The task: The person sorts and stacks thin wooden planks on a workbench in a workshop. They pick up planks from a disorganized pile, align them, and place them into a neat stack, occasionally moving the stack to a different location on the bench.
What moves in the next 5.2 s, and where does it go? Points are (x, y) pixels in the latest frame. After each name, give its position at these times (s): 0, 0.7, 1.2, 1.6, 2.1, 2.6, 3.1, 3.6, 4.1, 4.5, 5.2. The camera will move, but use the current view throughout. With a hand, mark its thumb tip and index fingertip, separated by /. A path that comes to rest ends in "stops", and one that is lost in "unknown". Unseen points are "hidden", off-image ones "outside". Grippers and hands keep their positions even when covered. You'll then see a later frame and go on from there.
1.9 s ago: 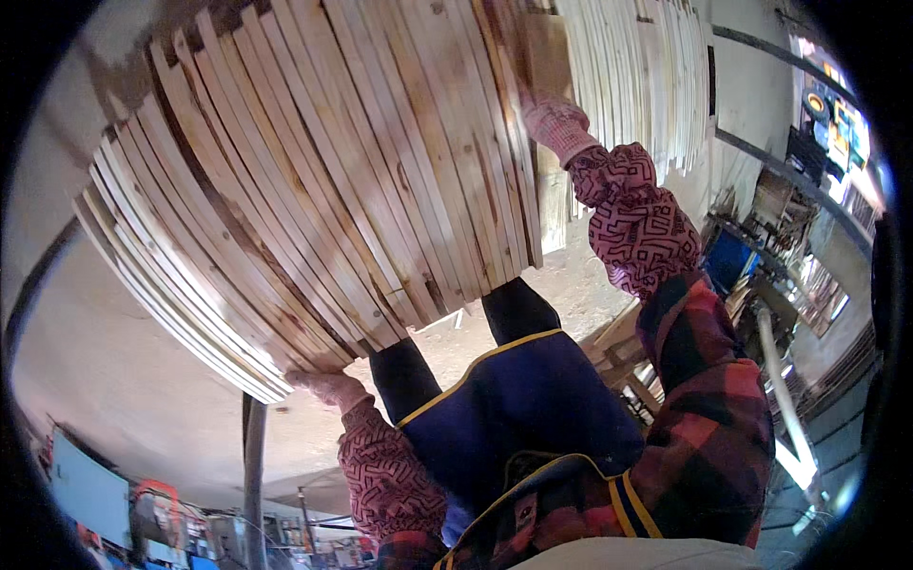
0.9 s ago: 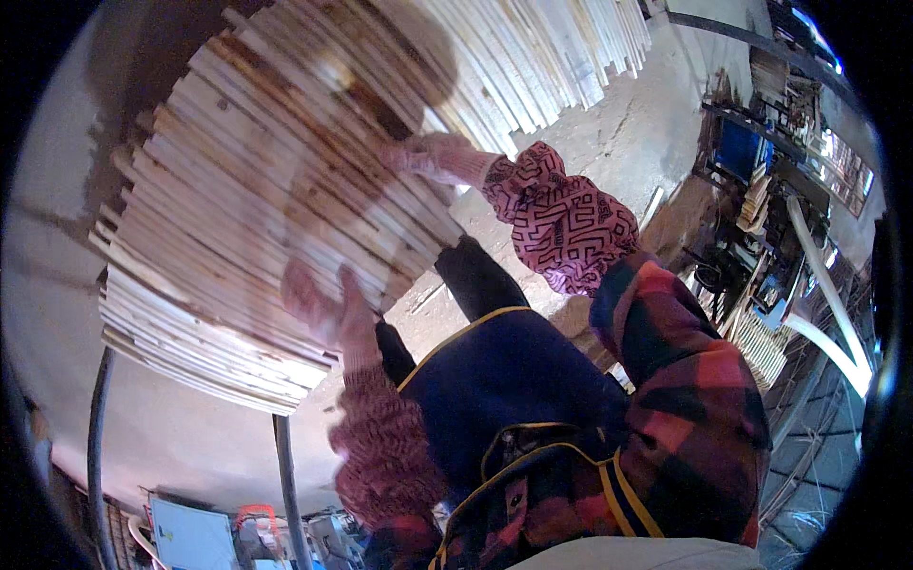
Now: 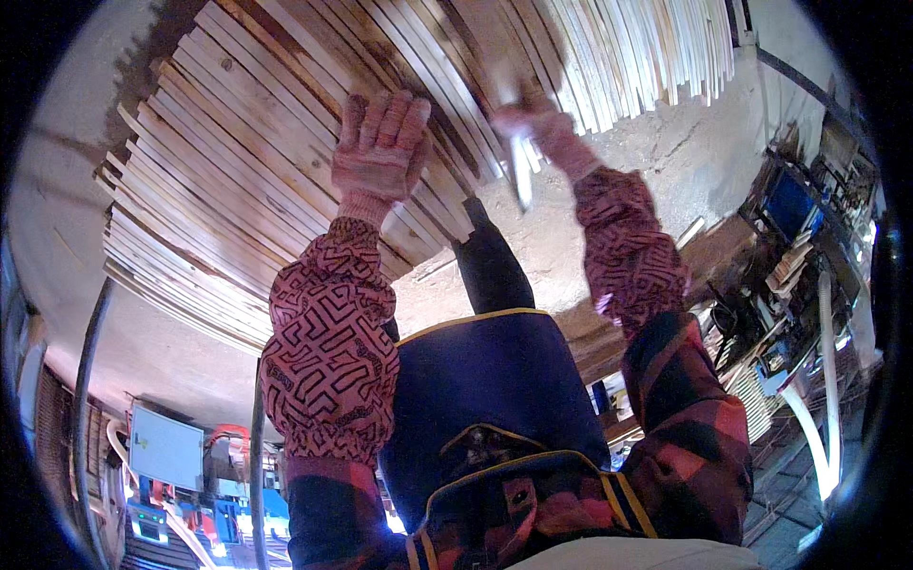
thin pale wooden plank: (511, 125) (406, 56) (406, 56) hidden hidden hidden hidden hidden hidden hidden hidden
left hand: (423, 143)/(421, 103) (412, 287)/(394, 266) (465, 386)/(446, 359) (509, 397)/(494, 377) (548, 368)/(549, 360) (514, 369)/(512, 361) (559, 358)/(558, 350) (618, 299)/(615, 289) (644, 309)/(645, 302) (675, 323)/(674, 317) (691, 325)/(698, 318)
right hand: (485, 117)/(499, 72) (448, 227)/(468, 183) (543, 304)/(538, 256) (566, 325)/(563, 307) (508, 370)/(497, 359) (465, 405)/(457, 396) (514, 403)/(507, 399) (606, 377)/(600, 369) (652, 353)/(647, 345) (660, 346)/(656, 340) (681, 346)/(676, 343)

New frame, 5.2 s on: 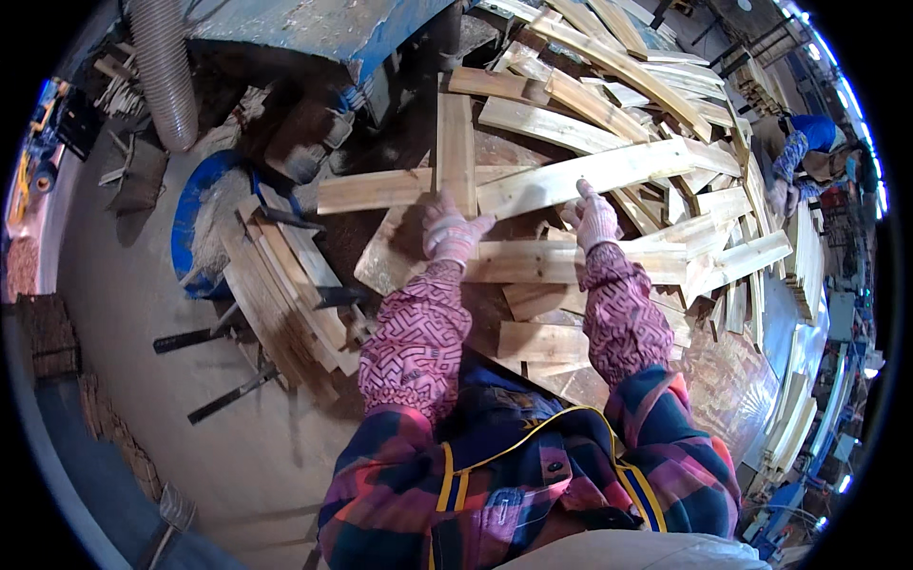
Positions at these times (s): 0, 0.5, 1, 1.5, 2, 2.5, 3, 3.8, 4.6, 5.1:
tan streaked wooden plank: (455, 150) (417, 186) (396, 261) (425, 352) (409, 340) (388, 322) (416, 240) (547, 315) stops
wide pale wooden plank: (585, 174) (582, 243) (556, 253) (559, 276) (580, 281) (576, 290) (573, 299) (573, 299) (573, 299) (492, 313)
tan wooden plank: (414, 187) (414, 187) (414, 187) (414, 187) (414, 187) (411, 182) (420, 214) (528, 356) (535, 355) (487, 352)
cream wooden plank: (556, 128) (556, 128) (556, 128) (556, 128) (556, 128) (556, 128) (553, 187) (582, 294) (529, 333) (487, 342)
left hand: (489, 221)/(441, 188) (417, 290)/(384, 238) (420, 375)/(370, 337) (451, 434)/(406, 411) (442, 428)/(401, 405) (420, 433)/(378, 407) (407, 334)/(380, 289) (571, 371)/(575, 367) (582, 389)/(572, 366) (525, 396)/(518, 383)
right hand: (581, 179)/(582, 187) (594, 229)/(588, 223) (611, 275)/(611, 248) (608, 289)/(604, 264) (615, 284)/(615, 257) (459, 199)/(442, 154) (600, 256)/(618, 209) (663, 364)/(671, 327) (606, 414)/(599, 377) (600, 398)/(577, 370)

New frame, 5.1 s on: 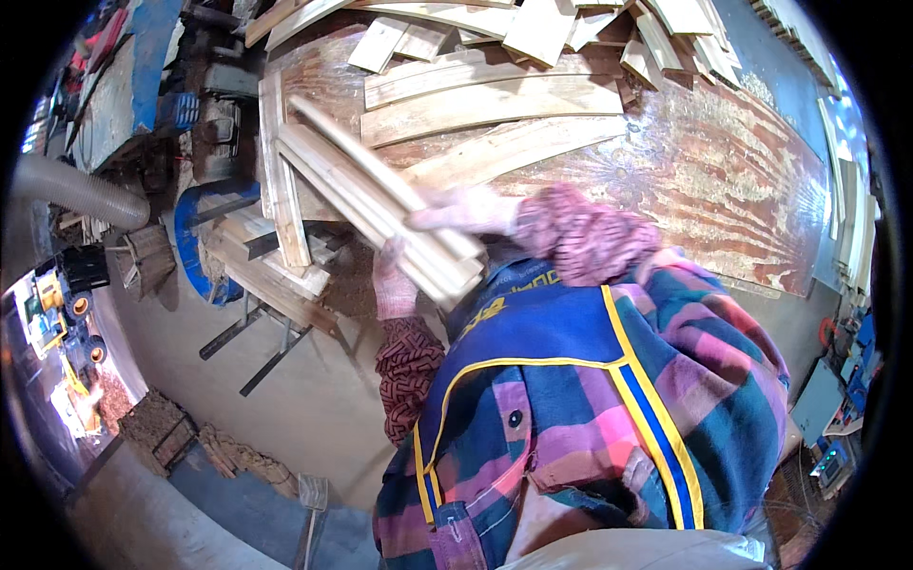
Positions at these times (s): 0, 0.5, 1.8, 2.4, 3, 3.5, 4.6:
tan wooden plank: (364, 217) (371, 204) (358, 216) (338, 169) hidden hidden hidden
broad beige wooden plank: (492, 103) (492, 103) (435, 161) (378, 128) (328, 186) stops
two-tone wooden plank: (514, 147) (500, 154) (512, 140) (512, 140) (500, 144) (392, 98) (368, 173)
left hand: (385, 246)/(395, 235) (399, 202)/(377, 200) (395, 234)/(368, 231) (372, 192)/(330, 201) (362, 201)/(318, 196) (374, 207)/(328, 201) (363, 185)/(333, 166)
right hand: (416, 222)/(426, 199) (513, 166)/(497, 134) (519, 189)/(515, 191) (441, 193)/(444, 184) (510, 157)/(486, 119) (462, 155)/(435, 101) (386, 177)/(398, 172)

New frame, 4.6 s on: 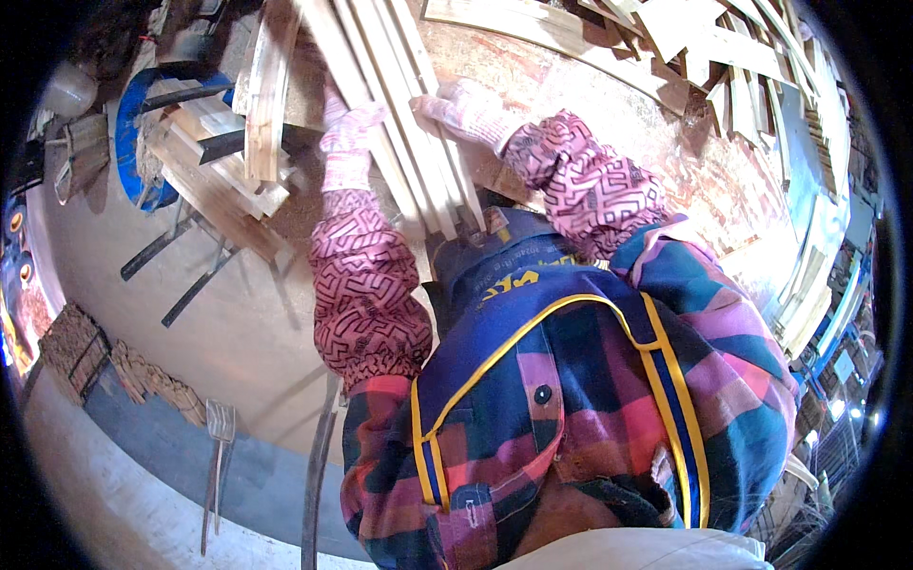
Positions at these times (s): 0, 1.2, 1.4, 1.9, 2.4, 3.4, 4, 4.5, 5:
broad beige wooden plank: (357, 107) (329, 94) (321, 101) (326, 116) (314, 87) stops
two-tone wooden plank: (421, 100) (652, 171) (714, 278) (741, 288) stops
pale grained wooden plank: (564, 36) (564, 36) (564, 36) (564, 36) (564, 36) (557, 28) (435, 49) (428, 52) (434, 61)
left hand: (383, 109)/(343, 74) (401, 136)/(358, 126) (376, 137)/(334, 132) (382, 196)/(363, 217) (445, 175)/(387, 163) (421, 103)/(341, 82) (466, 78)/(370, 54) stops
right hand: (419, 108)/(428, 105) (673, 223)/(666, 215) (710, 312)/(700, 316) (589, 144)/(588, 136) (472, 169)/(458, 158) (568, 50)/outside outside outside outside

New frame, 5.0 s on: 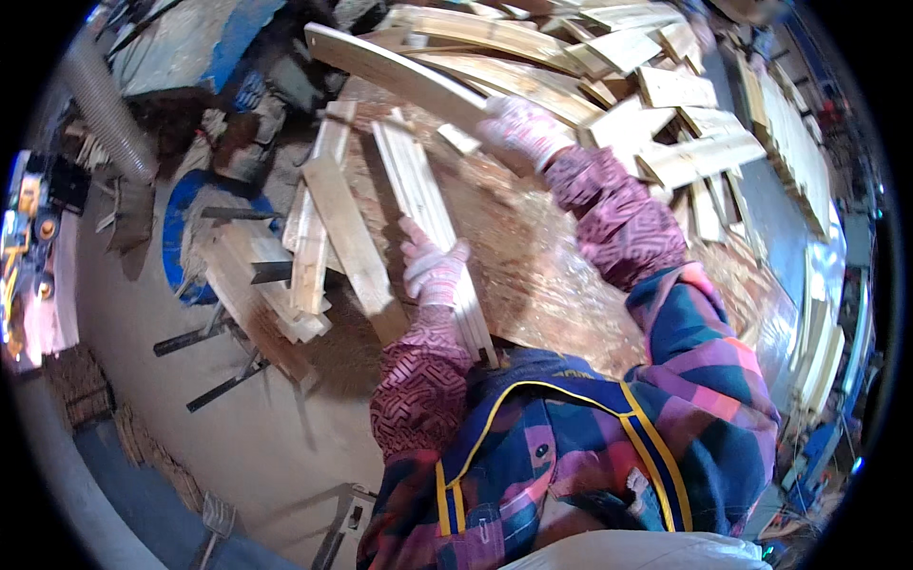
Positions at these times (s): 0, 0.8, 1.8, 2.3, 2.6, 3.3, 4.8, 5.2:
pale grained wooden plank: (442, 228) (459, 252) hidden hidden hidden hidden hidden hidden
wide whitish knotted plank: (425, 88) (530, 231) (470, 237) (470, 249) (467, 254) (462, 259) hidden hidden
wide cream wooden plank: hidden hidden (632, 119) (546, 216) (546, 216) (512, 227) (460, 245) hidden
whitish knotted plank: hidden (698, 162) (698, 162) (621, 234) (635, 208) hidden hidden hidden
curved tan wooden plank: hidden hidden (543, 132) (543, 132) (543, 132) (543, 132) (648, 199) (470, 238)
left hand: (465, 246)/(399, 223) (463, 244)/(395, 221) (468, 246)/(401, 219) (466, 249)/(399, 223) (462, 250)/(398, 221) (468, 252)/(398, 233) (477, 251)/(419, 220) (492, 270)/(434, 227)
right hand: (485, 126)/(490, 125) (521, 271)/(510, 278) (603, 146)/(597, 146) (655, 345)/(673, 332) (654, 314)/(674, 280) (537, 286)/(539, 231) (608, 285)/(629, 233) (588, 231)/(574, 223)

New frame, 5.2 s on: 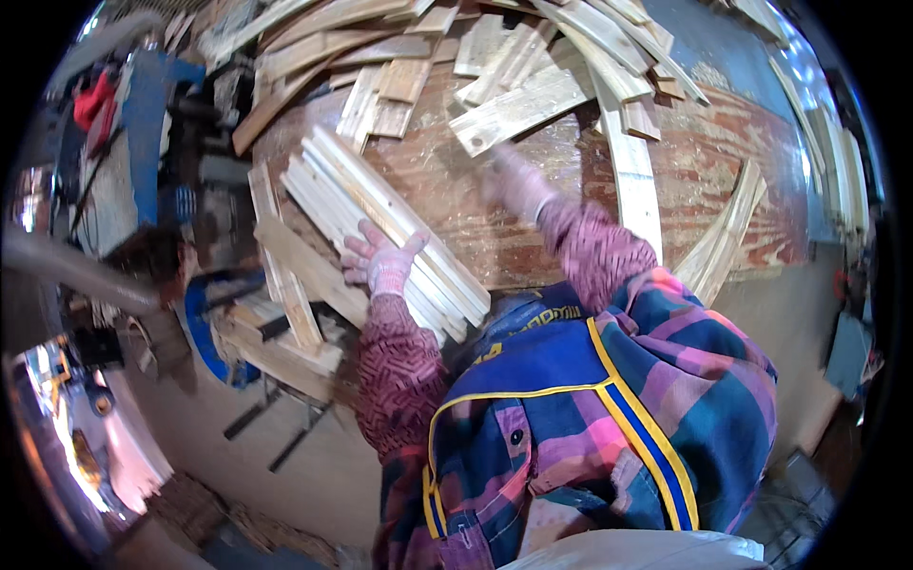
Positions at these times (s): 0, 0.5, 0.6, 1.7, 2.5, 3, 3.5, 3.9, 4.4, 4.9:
pale plank with dark end knot: (525, 108) (441, 157) (432, 173) (411, 190) (415, 192) (414, 188) (416, 187) (410, 189) stops
long curved pale plank: (632, 168) (632, 168) (632, 168) hidden (663, 193) (735, 208) stops
long whitish wooden plank: hidden hidden hidden (617, 123) (617, 123) (617, 123) (620, 142) (654, 211) (617, 246) (496, 201)
left hand: (427, 235)/(364, 224) (423, 231)/(361, 223) (420, 226)/(359, 221) (435, 212)/(369, 205) (435, 214)/(370, 203) (435, 213)/(368, 201) (437, 217)/(370, 202) (435, 214)/(370, 202) (438, 221)/(373, 210) (438, 222)/(375, 212)
right hand: (491, 156)/(479, 155) (477, 226)/(474, 217) (466, 229)/(467, 220) (451, 227)/(454, 223) (644, 280)/(641, 278) (724, 251)/(728, 258) (601, 186)/(591, 184) (657, 314)/(640, 311) (662, 356)/(655, 365) (610, 260)/(607, 262)

